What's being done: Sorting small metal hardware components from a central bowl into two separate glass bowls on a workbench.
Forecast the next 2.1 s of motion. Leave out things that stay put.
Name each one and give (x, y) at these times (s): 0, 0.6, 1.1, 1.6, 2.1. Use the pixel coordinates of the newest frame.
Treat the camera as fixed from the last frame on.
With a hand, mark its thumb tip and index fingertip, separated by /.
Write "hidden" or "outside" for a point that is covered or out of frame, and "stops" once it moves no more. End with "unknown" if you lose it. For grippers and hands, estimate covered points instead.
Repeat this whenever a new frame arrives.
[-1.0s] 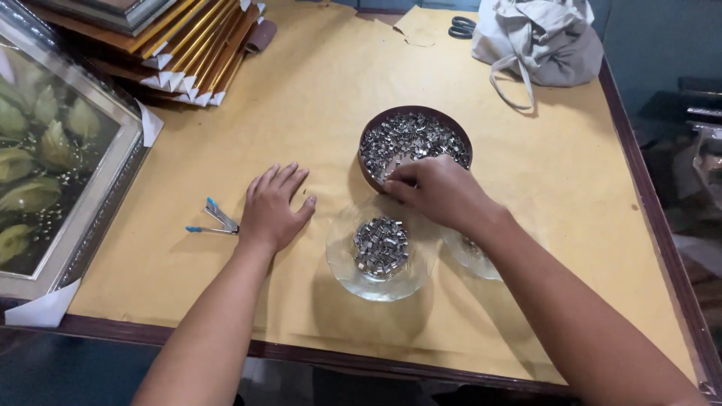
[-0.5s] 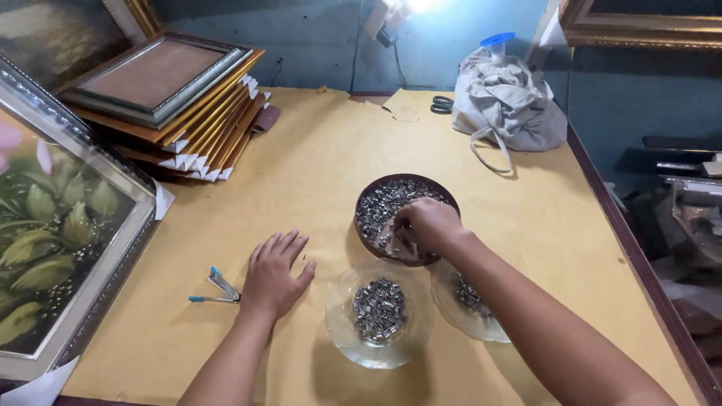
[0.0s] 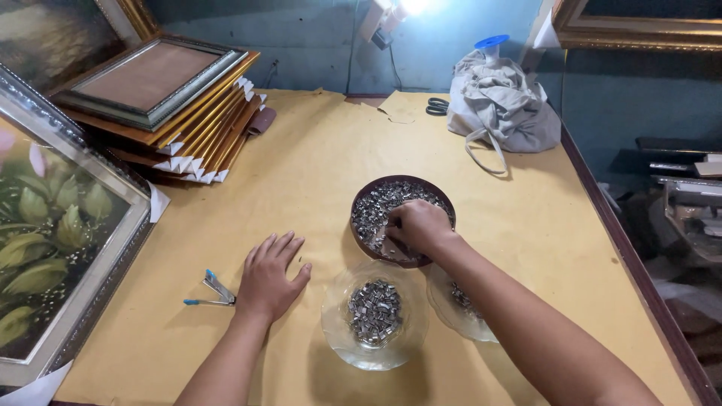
small metal hardware piece: hidden hidden hidden (388, 224) (373, 247)
right hand: (388, 232)/(392, 227) (389, 223)/(391, 219) (389, 232)/(385, 230) (392, 227)/(391, 224) (383, 249)/(379, 252)

